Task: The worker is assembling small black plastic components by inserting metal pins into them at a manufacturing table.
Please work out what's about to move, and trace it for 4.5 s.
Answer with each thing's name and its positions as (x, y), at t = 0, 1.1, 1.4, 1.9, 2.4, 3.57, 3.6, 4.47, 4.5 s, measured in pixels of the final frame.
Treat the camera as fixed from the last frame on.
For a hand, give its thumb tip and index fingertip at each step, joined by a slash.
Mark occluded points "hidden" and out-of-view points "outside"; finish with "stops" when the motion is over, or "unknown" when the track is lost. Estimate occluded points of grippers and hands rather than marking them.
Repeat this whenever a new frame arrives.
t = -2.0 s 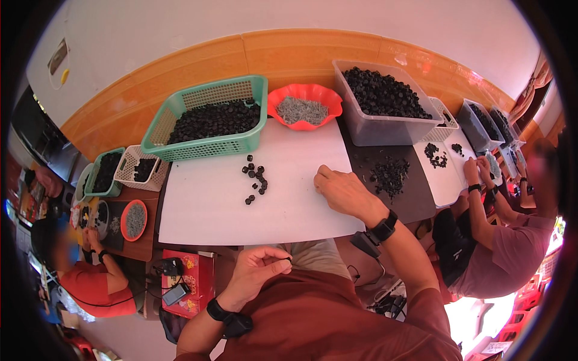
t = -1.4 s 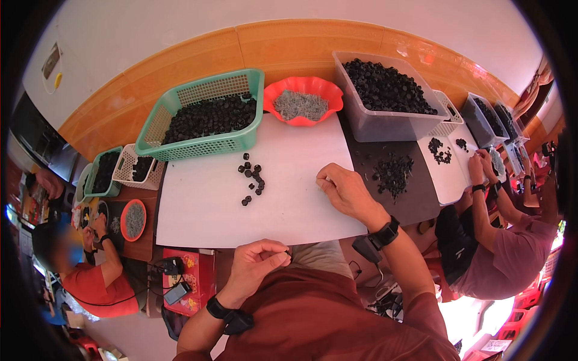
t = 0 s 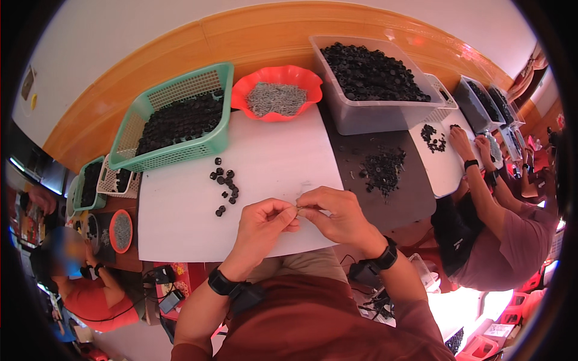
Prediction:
small black plastic insert: hidden hidden hidden hidden (283, 231) (286, 243) (285, 243) (280, 244) (280, 243)
small metal pin: (297, 210) (292, 220) (290, 220) (291, 221) (286, 228) hidden hidden hidden hidden
left hand: (292, 208)/(297, 209) (283, 214)/(291, 217) (282, 217)/(288, 219) (278, 224)/(283, 220) (283, 237)/(278, 218) (286, 249)/(282, 231) (286, 250)/(282, 231) (271, 241)/(274, 229) (270, 240)/(275, 228)
right hand: (303, 211)/(300, 202) (312, 200)/(306, 192) (301, 215)/(294, 206) (294, 226)/(293, 217) (290, 235)/(289, 228) (296, 251)/(284, 235) (296, 251)/(284, 235) (281, 250)/(275, 229) (281, 249)/(276, 228)

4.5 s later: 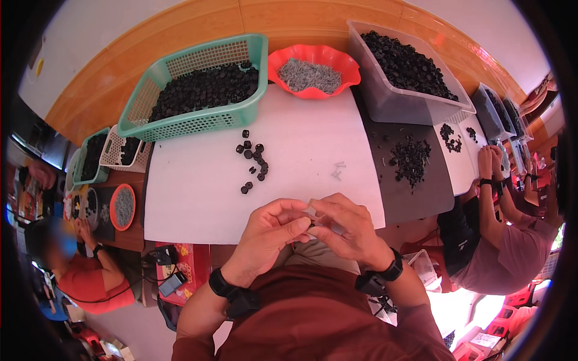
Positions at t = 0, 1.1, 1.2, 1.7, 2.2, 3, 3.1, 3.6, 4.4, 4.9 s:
small black plastic insert: (312, 223) (308, 206) (310, 205) (310, 206) (312, 206) (312, 205) (312, 205) (307, 206) (273, 209) (276, 211)
black plastic cap: (240, 148) (240, 148) (240, 148) (241, 148) (227, 157) (226, 170) (226, 173) (240, 186) (264, 204) (271, 206)
left hand: (303, 219)/(307, 207) (279, 198)/(279, 188) (265, 186)/(263, 176) (238, 156)/(239, 144) (229, 164)/(230, 153) (225, 176)/(229, 167) (223, 176)/(227, 169) (228, 187)/(236, 177) (248, 204)/(260, 193) (259, 210)/(268, 196)
right hand: (312, 230)/(311, 206) (304, 213)/(310, 200) (305, 211)/(312, 199) (308, 211)/(313, 199) (308, 212)/(314, 200) (309, 212)/(315, 198) (309, 211)/(315, 199) (304, 212)/(310, 198) (274, 218)/(274, 202) (279, 219)/(277, 203)

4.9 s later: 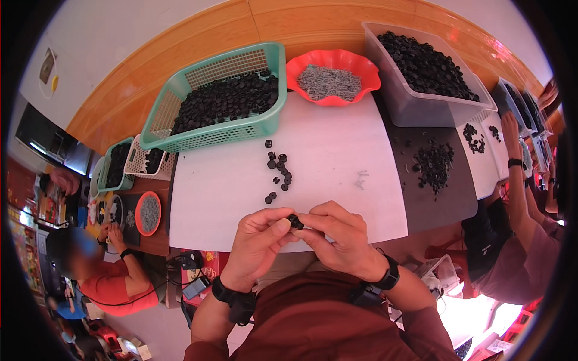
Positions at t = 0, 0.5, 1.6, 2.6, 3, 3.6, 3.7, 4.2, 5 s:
black plastic cap: (294, 220) (298, 222) (307, 224) (313, 234) (313, 240) (290, 225) (287, 223) (286, 222) (283, 226)
left hand: (282, 223)/(291, 210) (287, 224)/(295, 213) (297, 227)/(304, 216) (307, 236)/(304, 229) (309, 242)/(304, 233) (290, 232)/(284, 224) (288, 229)/(281, 221) (286, 228)/(280, 220) (283, 231)/(278, 224)
right hand: (301, 232)/(299, 218) (304, 231)/(306, 218) (311, 230)/(310, 219) (312, 242)/(311, 227) (314, 247)/(311, 237) (376, 175)/(370, 168) (375, 173)/(368, 166) (379, 175)/(373, 173) (374, 174)/(365, 164)

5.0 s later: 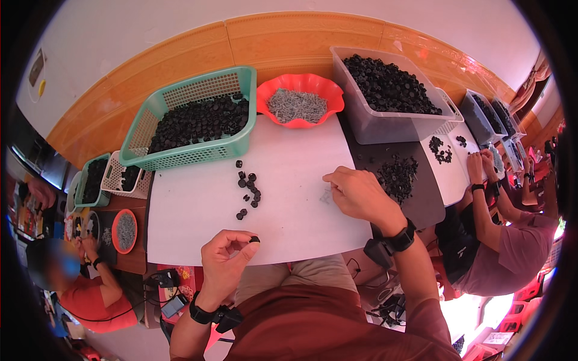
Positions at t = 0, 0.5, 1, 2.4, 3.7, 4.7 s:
black plastic cap: (255, 239) (251, 227) hidden hidden hidden hidden
black plastic cap: (239, 163) (239, 163) (239, 163) (239, 163) (237, 167) (229, 201)
small metal pin: hidden hidden hidden (290, 247) (301, 243) (297, 243)
left hand: (255, 245)/(250, 239) (252, 234)/(248, 225) (231, 172)/(226, 156) (279, 242)/(279, 236) (235, 174)/(234, 165) (230, 209)/(228, 200)
right hand: (339, 189)/(330, 181) (343, 205)/(344, 193) (331, 220)/(338, 211) (293, 250)/(291, 244) (304, 248)/(305, 243) (299, 249)/(299, 243)

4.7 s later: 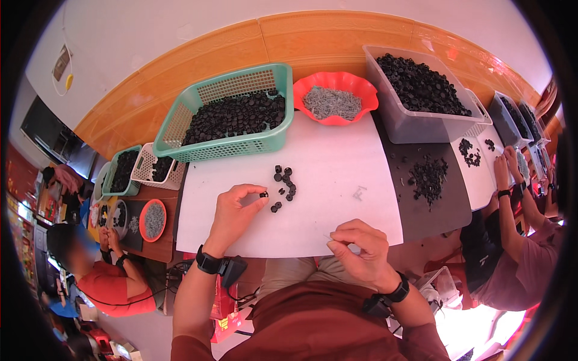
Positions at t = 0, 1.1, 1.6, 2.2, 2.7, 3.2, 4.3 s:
black plastic cap: (278, 169) (278, 168) (265, 175) (259, 177) (261, 176) stops
small black plastic insert: hidden hidden hidden (266, 176) (265, 176) hidden (301, 247)
small metal pin: (329, 237) hidden (340, 237) (340, 237) (341, 236) (342, 236) (310, 249)
left hand: (264, 202)/(262, 193) (275, 172)/(273, 167) (267, 183)/(269, 174) (263, 181)/(264, 174) (262, 179)/(264, 173) (264, 203)/(266, 189) (296, 253)/(299, 243)

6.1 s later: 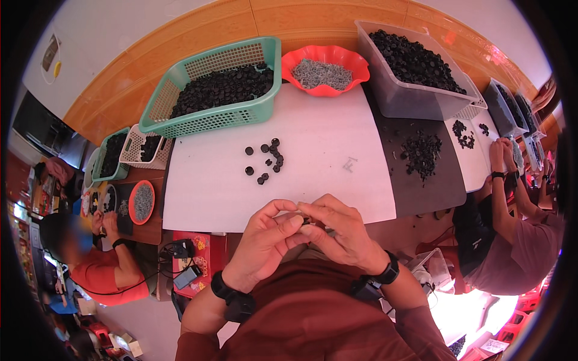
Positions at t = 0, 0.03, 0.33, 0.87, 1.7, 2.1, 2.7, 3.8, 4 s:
black plastic cap: (249, 171) (249, 171) (249, 171) (249, 171) (254, 173) (253, 178) (255, 189) (282, 199) (285, 200)
small black plastic insert: (306, 220) (306, 219) (304, 218) (308, 213) (313, 209) (314, 210) (309, 209) (293, 204) (292, 204)
left hand: (294, 218)/(297, 209) (293, 217)/(297, 207) (291, 217)/(298, 206) (288, 211)/(288, 202) (250, 179)/(251, 173) (252, 184)/(253, 174) (254, 196)/(255, 182) (270, 199)/(278, 191) (272, 201)/(280, 192)
right hand: (303, 231)/(299, 205) (303, 230)/(298, 204) (303, 226)/(304, 207) (305, 221)/(309, 206) (311, 216)/(315, 202) (312, 217)/(316, 203) (308, 216)/(311, 201) (295, 212)/(294, 196) (293, 213)/(293, 196)

